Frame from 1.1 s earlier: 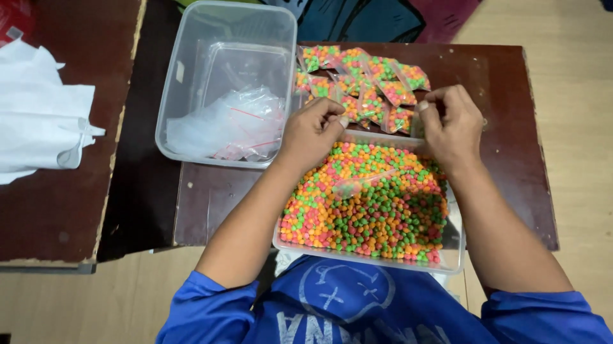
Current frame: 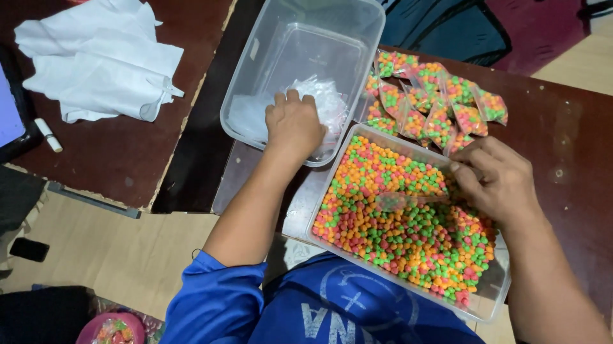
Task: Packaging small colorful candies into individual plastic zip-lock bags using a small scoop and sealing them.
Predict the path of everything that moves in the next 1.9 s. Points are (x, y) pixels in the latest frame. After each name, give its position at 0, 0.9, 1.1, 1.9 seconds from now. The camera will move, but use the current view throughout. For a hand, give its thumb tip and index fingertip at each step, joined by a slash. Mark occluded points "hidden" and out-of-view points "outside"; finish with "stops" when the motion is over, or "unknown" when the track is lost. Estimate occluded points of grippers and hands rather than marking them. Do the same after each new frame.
small empty clear zip-lock bag: hidden (331, 105) (402, 159) (405, 189)
left hand: (321, 127)/(308, 109) (336, 88)/(329, 96) (391, 136)/(407, 135) (414, 188)/(422, 172)
right hand: (457, 160)/(456, 162) (462, 157)/(461, 159) (476, 153)/(477, 150) (425, 176)/(418, 173)

